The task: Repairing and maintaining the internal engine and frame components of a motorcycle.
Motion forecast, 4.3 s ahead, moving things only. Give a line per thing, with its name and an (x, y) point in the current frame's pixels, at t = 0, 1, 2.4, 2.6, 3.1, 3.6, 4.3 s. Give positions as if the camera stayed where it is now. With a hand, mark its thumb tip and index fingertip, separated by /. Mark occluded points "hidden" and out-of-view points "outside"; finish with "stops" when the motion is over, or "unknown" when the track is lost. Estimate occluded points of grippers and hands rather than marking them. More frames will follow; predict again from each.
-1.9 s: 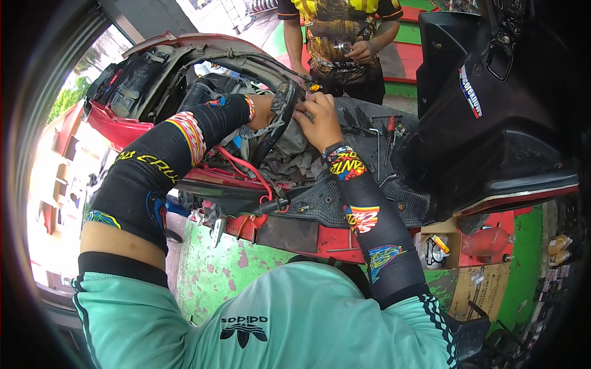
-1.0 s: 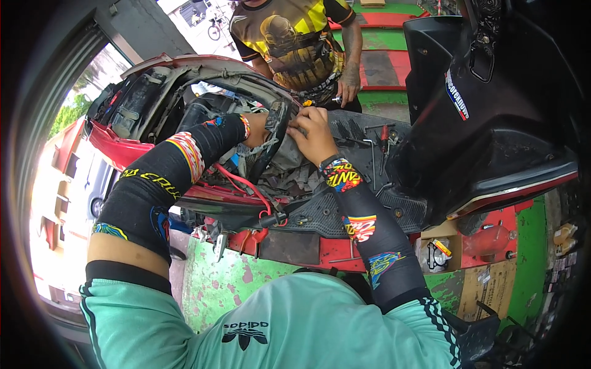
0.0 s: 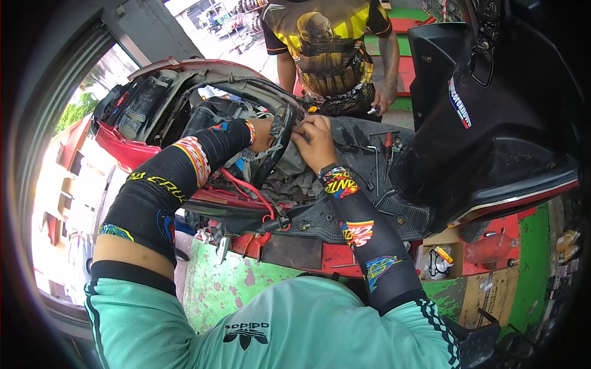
left hand: (277, 148)/(290, 137) (273, 168)/(292, 136) (275, 147)/(287, 139) (271, 165)/(288, 138) (278, 147)/(295, 137) (280, 145)/(301, 131) (278, 146)/(297, 136)

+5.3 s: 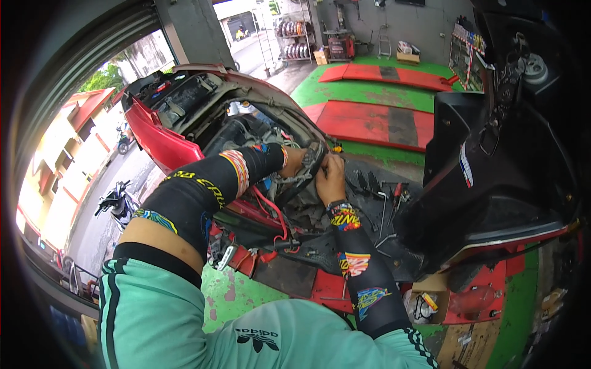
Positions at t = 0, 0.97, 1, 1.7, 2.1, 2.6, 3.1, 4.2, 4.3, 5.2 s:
left hand: (298, 178)/(320, 167) (293, 171)/(302, 168) (292, 170)/(300, 168) (288, 165)/(292, 164) (289, 166)/(292, 166) (291, 167)/(294, 166) (296, 170)/(300, 168) stops
right hand: (318, 167)/(324, 165) (317, 167)/(324, 167) (317, 167)/(324, 167) (316, 182)/(324, 180) (317, 257)/(318, 249) (339, 191)/(342, 184) (331, 192)/(333, 185) (328, 180)/(331, 193) (328, 179)/(331, 194) (331, 185)/(333, 192)

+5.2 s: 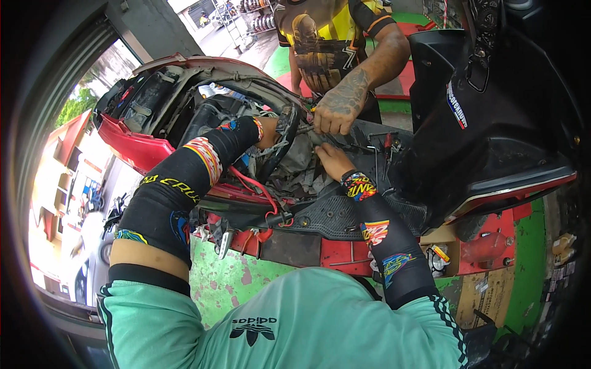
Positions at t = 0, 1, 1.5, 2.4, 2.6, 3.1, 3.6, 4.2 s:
left hand: (276, 141)/(283, 137) (276, 142)/(277, 139) (266, 138)/(277, 120) (211, 239)/(206, 228) (229, 234)/(221, 224) stops

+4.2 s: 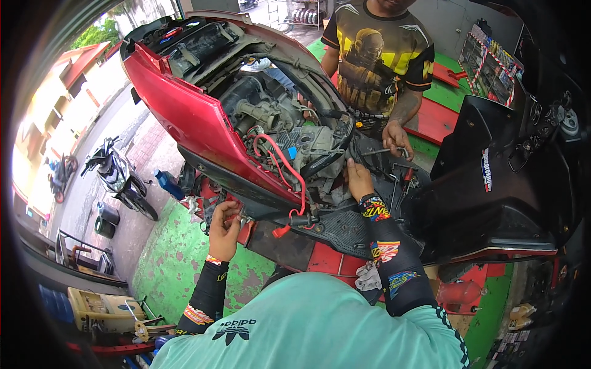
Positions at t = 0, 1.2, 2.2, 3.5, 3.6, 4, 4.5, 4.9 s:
L-shaped metal socket wrench: (381, 151) (381, 151) (381, 151) (381, 151) (381, 151) (381, 151) (406, 154) (392, 146)
right hand: (346, 163)/(346, 173) (348, 162)/(348, 171) (347, 162)/(348, 166) (348, 162)/(348, 165) (348, 162)/(347, 166) (374, 150)/(366, 147) (379, 148)/(381, 141) (381, 141)/(378, 134)

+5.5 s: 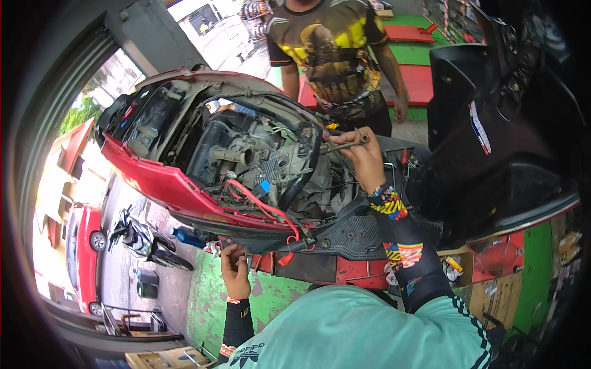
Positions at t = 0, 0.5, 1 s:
L-shaped metal socket wrench: (346, 145) (355, 146) (361, 143)
right hand: (356, 140)/(354, 137) (370, 125)/(357, 144) (371, 129)/(361, 129)

